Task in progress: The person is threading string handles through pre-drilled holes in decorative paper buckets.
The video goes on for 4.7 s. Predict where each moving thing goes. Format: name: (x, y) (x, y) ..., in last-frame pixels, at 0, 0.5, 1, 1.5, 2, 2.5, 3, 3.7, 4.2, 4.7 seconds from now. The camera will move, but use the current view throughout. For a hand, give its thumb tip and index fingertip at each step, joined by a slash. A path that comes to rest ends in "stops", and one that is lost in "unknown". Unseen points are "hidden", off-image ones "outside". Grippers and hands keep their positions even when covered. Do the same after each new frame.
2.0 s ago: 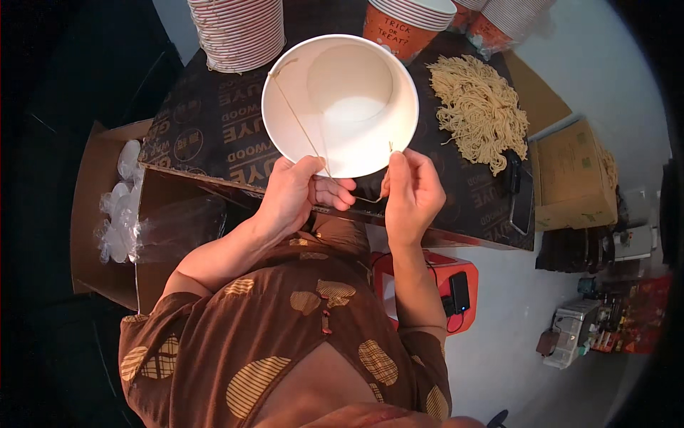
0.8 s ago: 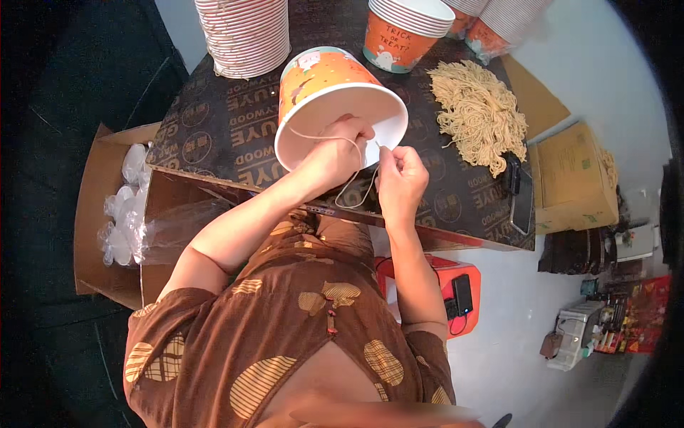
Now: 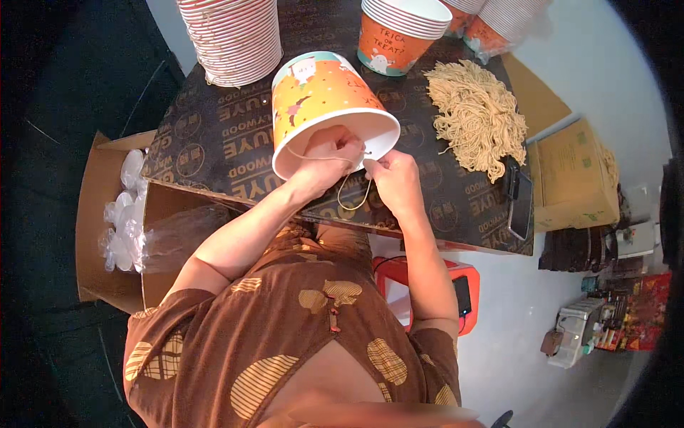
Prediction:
beige string handle: (346, 180) (354, 182) (349, 175) (348, 179) (346, 180) (338, 177) (336, 182) (327, 183) stops
left hand: (358, 145)/(360, 150) (369, 146)/(365, 158) (368, 153)/(368, 155) (370, 157)/(369, 160) (369, 161)/(368, 165) (371, 160)/(368, 161) (372, 161)/(368, 162) (366, 164)/(362, 165) stops
right hand: (370, 159)/(370, 159) (376, 173)/(376, 176) (380, 162)/(385, 153) (380, 156)/(381, 155) (383, 168)/(383, 162) (366, 172)/(366, 163) (382, 160)/(381, 149) (378, 172)/(379, 168) (375, 171)/(380, 164) (372, 172)/(375, 170)

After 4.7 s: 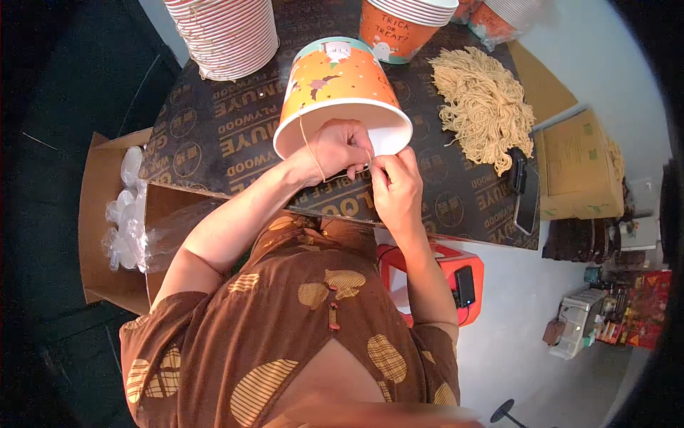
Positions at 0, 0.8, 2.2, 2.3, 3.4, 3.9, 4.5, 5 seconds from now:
beige string handle: (324, 177) (327, 193) (321, 182) (322, 182) (344, 178) (345, 173) (362, 158) (356, 156)
left hand: (369, 157)/(365, 156) (367, 157)/(373, 149) (359, 142)/(356, 145) (356, 142)/(354, 143) (369, 161)/(370, 155) (371, 158)/(371, 155) (368, 153)/(365, 157) (370, 154)/(366, 161)
right hand: (375, 166)/(379, 164) (379, 160)/(379, 147) (380, 170)/(385, 165) (380, 176)/(384, 167) (385, 166)/(385, 162) (398, 154)/(399, 142) (409, 177)/(413, 179) (376, 161)/(385, 146)

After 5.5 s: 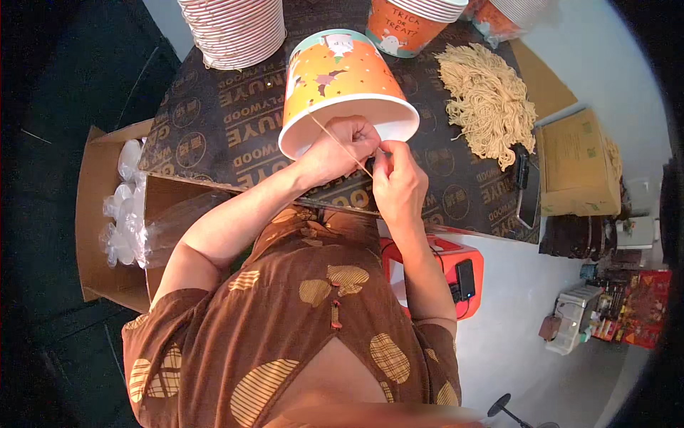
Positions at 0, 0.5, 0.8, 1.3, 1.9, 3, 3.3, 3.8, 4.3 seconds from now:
orange Halloween paper bucket: (345, 92) (346, 92) (346, 91) (346, 93) (345, 91) (338, 87) (331, 87) (355, 87) (311, 141)
beige string handle: (356, 160) (354, 159) (353, 156) (354, 158) (354, 165) (361, 155) (355, 164) (345, 176) hidden
left hand: (380, 137)/(377, 150) (367, 147)/(368, 142) (365, 149)/(362, 150) (365, 150)/(361, 154) (366, 150)/(364, 151) (357, 137)/(353, 145) (351, 132)/(350, 140) (346, 141)/(351, 141) (253, 186)/(251, 74)
right hand: (379, 154)/(386, 145) (380, 149)/(384, 147) (379, 151)/(385, 146) (376, 157)/(378, 149) (377, 155)/(377, 152) (386, 156)/(392, 156) (379, 167)/(385, 169) (387, 128)/(397, 139) (352, 164)/(382, 122)

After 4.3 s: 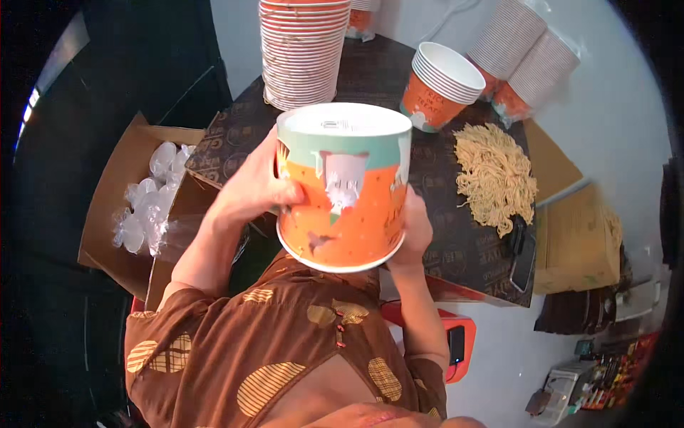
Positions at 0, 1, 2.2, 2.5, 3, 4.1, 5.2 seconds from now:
orange Halloween paper bucket: (342, 187) outside outside outside outside hidden hidden
short stack of orange paper buckets: (440, 88) (440, 88) (449, 87) (447, 90) (431, 82) (436, 104) (457, 135)
orange Halloween paper bucket: hidden hidden hidden hidden hidden (397, 28) (387, 68)
right hand: (374, 211)/(404, 179) (462, 221)/(458, 209) (447, 225)/(443, 219) (444, 225)/(440, 218) (440, 226)/(438, 221) unknown

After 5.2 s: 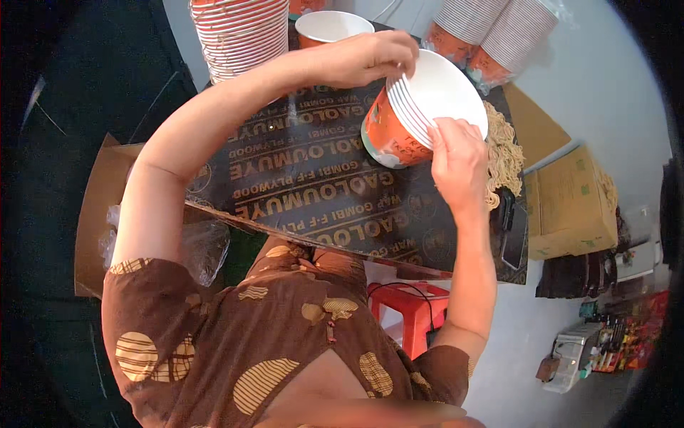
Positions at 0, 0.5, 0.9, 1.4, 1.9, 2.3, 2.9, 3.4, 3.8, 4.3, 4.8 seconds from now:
short stack of orange paper buckets: (422, 110) (411, 120) (396, 117) (414, 93) (418, 70) stops
orange Halloween paper bucket: (440, 96) (455, 117) (465, 114) (556, 147) (451, 135) (414, 129) (377, 107) (310, 117) (298, 127) (324, 146) (345, 139)
beige string handle: hidden hidden hidden hidden hidden hidden hidden (445, 181) (443, 178) (434, 181) (397, 184)
left hand: (392, 80)/(405, 71) (415, 121)/(422, 69) (403, 94)/(397, 56) (392, 81)/(391, 69) (412, 52)/(414, 72) (362, 108)/(372, 72) (320, 95)/(331, 70) (251, 89)/(276, 117) (249, 132)/(248, 95) (295, 189)/(281, 170) (337, 176)/(316, 169)
right hand: (430, 132)/(435, 126) (425, 136)/(424, 136) (483, 144)/(486, 141) (575, 205)/(571, 199) (429, 178)/(436, 173) (394, 191)/(404, 178) (439, 196)/(444, 190) (458, 187)/(457, 180) (448, 186)/(446, 179) (437, 182)/(437, 180) (402, 185)/(418, 172)

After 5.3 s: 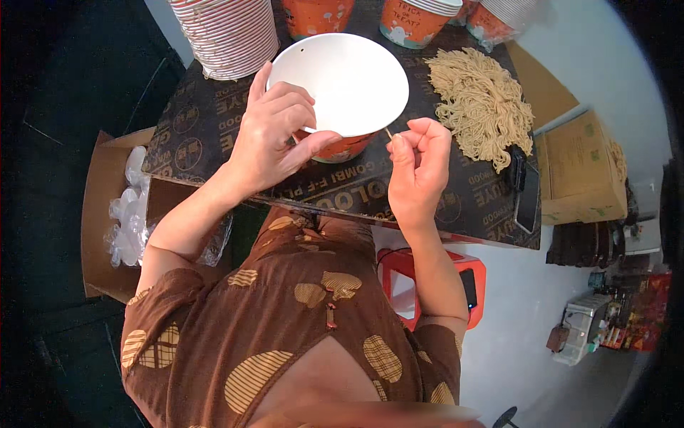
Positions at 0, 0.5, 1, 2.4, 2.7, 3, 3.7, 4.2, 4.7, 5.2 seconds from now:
orange Halloween paper bucket: (338, 95) (339, 97) (340, 95) (347, 100) (350, 99) stops
beige string handle: (392, 138) (384, 129) (389, 135) (388, 167) (437, 154) (416, 170) (343, 196) stops
left hand: (330, 138)/(307, 130) (353, 107)/(378, 89) (375, 128)/(366, 129) (368, 149)/(365, 158) (373, 161)/(369, 161) (370, 155)/(367, 157) (372, 162)/(367, 162) (369, 158)/(365, 160) (363, 164)/(364, 159) (365, 153)/(365, 149)
right hand: (397, 136)/(411, 124) (392, 132)/(405, 119) (392, 131)/(401, 115) (389, 171)/(396, 170) (385, 154)/(387, 156) (367, 190)/(370, 190) (380, 160)/(381, 156) (376, 169)/(382, 172) (379, 159)/(381, 148) (377, 159)/(380, 141)

